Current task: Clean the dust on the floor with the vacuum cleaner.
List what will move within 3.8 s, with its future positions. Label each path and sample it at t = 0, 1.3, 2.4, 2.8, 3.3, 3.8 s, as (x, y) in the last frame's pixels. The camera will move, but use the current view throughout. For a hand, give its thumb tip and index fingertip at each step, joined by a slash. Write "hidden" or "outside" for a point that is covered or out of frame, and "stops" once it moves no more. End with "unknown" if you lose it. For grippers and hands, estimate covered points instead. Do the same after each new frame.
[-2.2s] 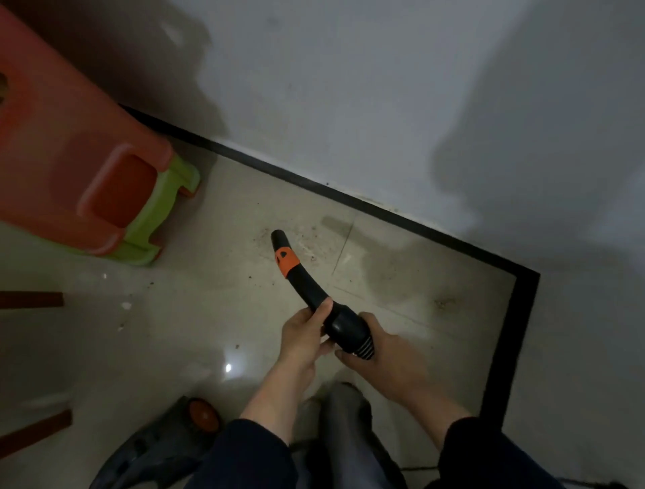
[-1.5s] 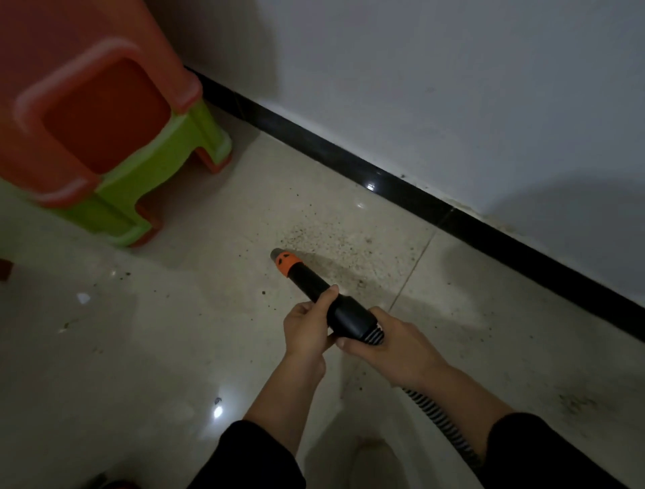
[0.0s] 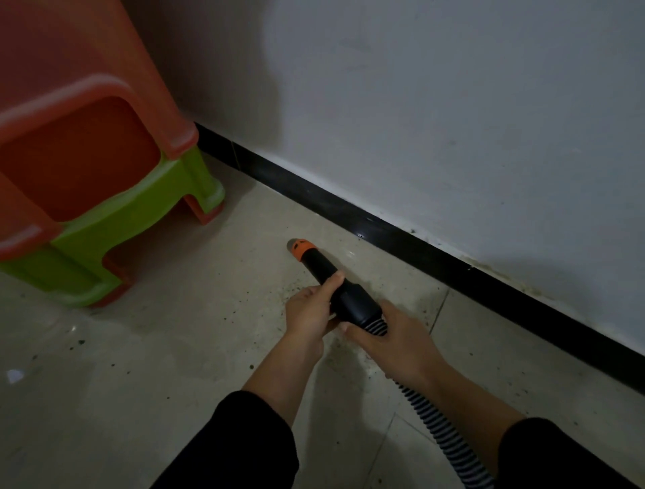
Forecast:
black and orange vacuum hose nozzle: (339, 288) (387, 267) (388, 295) (362, 308) (333, 326) (297, 345)
left hand: (344, 274)/(338, 287) (389, 251)/(383, 264) (393, 277)/(380, 290) (368, 288)/(354, 300) (336, 307)/(332, 317) (299, 324)/(298, 335)
right hand: (340, 321)/(358, 308) (398, 299)/(411, 252) (406, 337)/(411, 284) (382, 349)/(383, 295) (358, 367)/(354, 305) (325, 389)/(314, 320)

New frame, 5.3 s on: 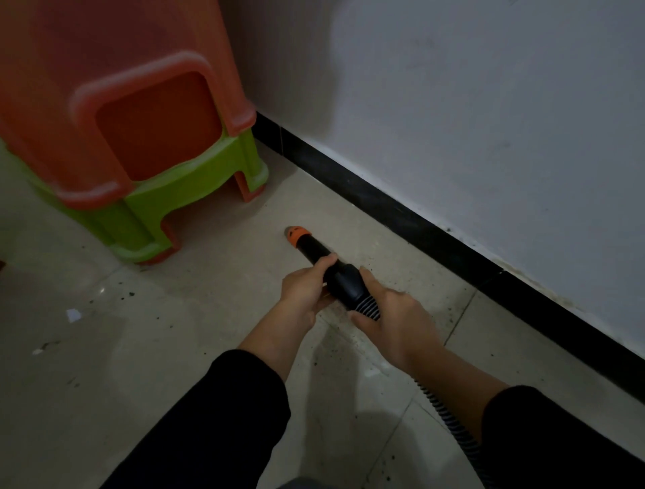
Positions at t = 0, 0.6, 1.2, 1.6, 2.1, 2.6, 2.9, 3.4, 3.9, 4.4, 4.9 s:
black and orange vacuum hose nozzle: (336, 273) (311, 260) (288, 306) (252, 323) (294, 346) (323, 366) (351, 365) (363, 391) (346, 412) (384, 415) (365, 444)
left hand: (337, 256)/(330, 268) (313, 241)/(306, 256) (286, 288)/(283, 305) (252, 303)/(250, 316) (293, 324)/(292, 337) (323, 345)/(319, 354) (353, 345)/(348, 354) (364, 369)/(361, 377) (346, 390)/(344, 395) (385, 391)/(381, 398) (367, 419)/(364, 428)
right hand: (347, 305)/(362, 254) (323, 290)/(331, 247) (307, 340)/(303, 287) (276, 354)/(269, 296) (322, 384)/(319, 313) (354, 409)/(352, 338) (381, 418)/(380, 347) (395, 451)/(394, 380) (383, 475)/(379, 397) (420, 481)/(415, 409) outside/(400, 426)

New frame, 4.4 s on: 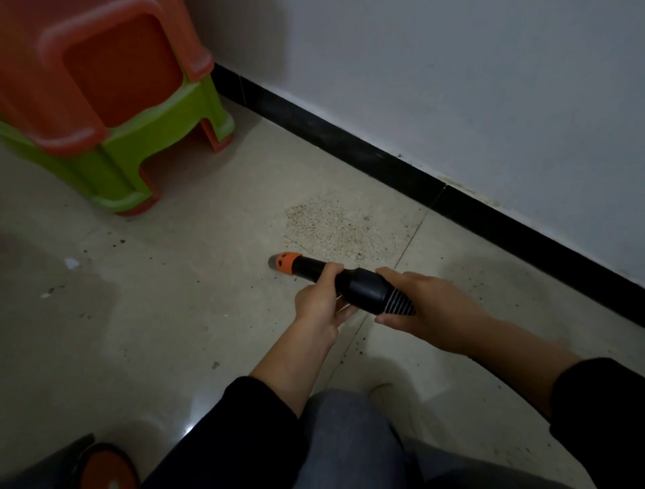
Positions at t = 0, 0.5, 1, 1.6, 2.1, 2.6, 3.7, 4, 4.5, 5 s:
black and orange vacuum hose nozzle: (345, 282) (331, 302) (349, 308) (367, 277) (344, 253) (344, 234) (390, 217) (390, 219) (337, 219) (323, 225)
left hand: (345, 268)/(344, 277) (332, 288)/(332, 297) (350, 292)/(350, 302) (369, 264)/(366, 274) (345, 241)/(340, 250) (343, 221)/(337, 233) (392, 201)/(385, 214) (391, 202)/(384, 215) (337, 203)/(332, 215) (323, 209)/(316, 223)
right hand: (371, 315)/(366, 271) (365, 333)/(355, 282) (384, 340)/(373, 288) (396, 309)/(391, 265) (365, 278)/(369, 233) (360, 257)/(369, 215) (399, 243)/(416, 206) (399, 245)/(415, 210) (349, 242)/(362, 207) (336, 250)/(346, 214)

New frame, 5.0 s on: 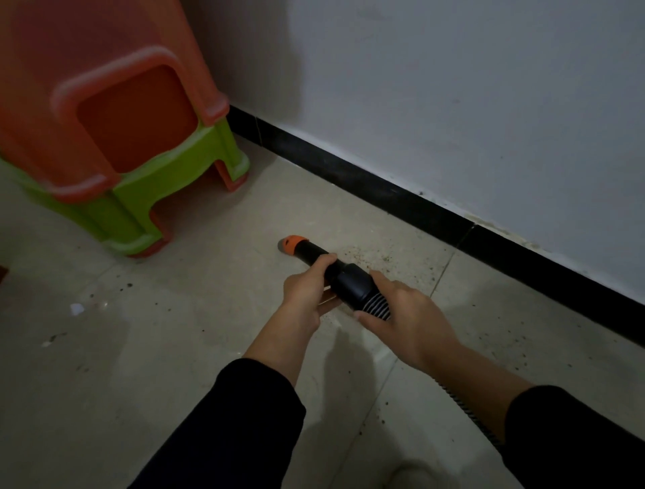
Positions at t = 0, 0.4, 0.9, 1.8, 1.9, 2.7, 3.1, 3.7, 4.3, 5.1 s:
black and orange vacuum hose nozzle: (338, 274) (372, 298) (392, 322) (375, 326) (368, 320) (375, 321) (408, 322) (452, 332) (430, 335) (386, 311)
left hand: (337, 256)/(330, 269) (374, 280)/(366, 289) (394, 304)/(386, 311) (374, 306)/(368, 315) (368, 300)/(363, 311) (374, 300)/(369, 313) (406, 301)/(400, 312) (451, 313)/(442, 322) (430, 314)/(418, 324) (379, 288)/(376, 303)
right hand: (352, 306)/(363, 263) (390, 337)/(402, 286) (416, 368)/(420, 318) (398, 371)/(404, 314) (390, 363)/(399, 304) (395, 364)/(408, 306) (430, 364)/(448, 304) (476, 376)/(498, 313) (454, 382)/(471, 315) (401, 350)/(419, 290)

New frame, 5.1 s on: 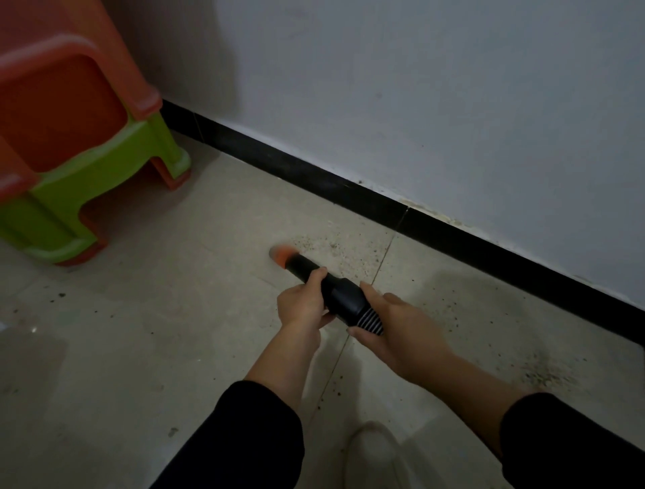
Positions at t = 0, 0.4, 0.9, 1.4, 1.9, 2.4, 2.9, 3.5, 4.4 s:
black and orange vacuum hose nozzle: (331, 288) (337, 285) (365, 285) (396, 289) (388, 272) (355, 269) (332, 265) (382, 264) (360, 232)
left hand: (324, 269)/(321, 282) (332, 266)/(329, 277) (361, 267)/(360, 278) (393, 270)/(390, 280) (386, 253)/(382, 264) (353, 250)/(348, 261) (329, 247)/(325, 258) (379, 244)/(377, 253) (356, 215)/(353, 222)
right hand: (344, 321)/(357, 266) (351, 317)/(365, 264) (378, 319)/(394, 268) (409, 320)/(428, 269) (401, 303)/(417, 259) (366, 301)/(378, 264) (343, 295)/(359, 250) (390, 292)/(412, 249) (367, 257)/(384, 221)

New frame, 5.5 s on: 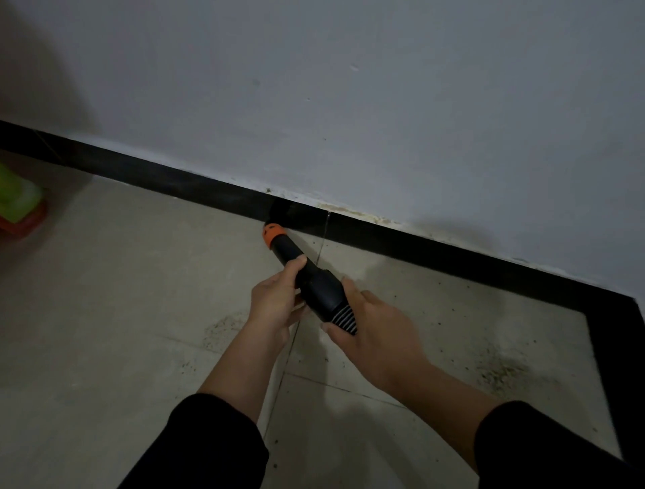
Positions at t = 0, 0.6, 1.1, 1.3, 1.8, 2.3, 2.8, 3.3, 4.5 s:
black and orange vacuum hose nozzle: (310, 278) (351, 295) (360, 302) (345, 303) (352, 317) (379, 330) (355, 339) (354, 355) (355, 416)
left hand: (303, 254)/(303, 263) (344, 271)/(343, 283) (355, 279)/(350, 293) (340, 278)/(334, 292) (348, 291)/(338, 304) (377, 307)/(364, 317) (352, 315)/(335, 323) (349, 330)/(337, 337) (349, 385)/(333, 394)
right hand: (320, 313)/(341, 258) (362, 332)/(381, 276) (374, 343)/(390, 288) (357, 345)/(371, 292) (367, 361)/(383, 298) (402, 378)/(421, 310) (379, 389)/(394, 317) (381, 407)/(395, 327) (396, 486)/(395, 381)

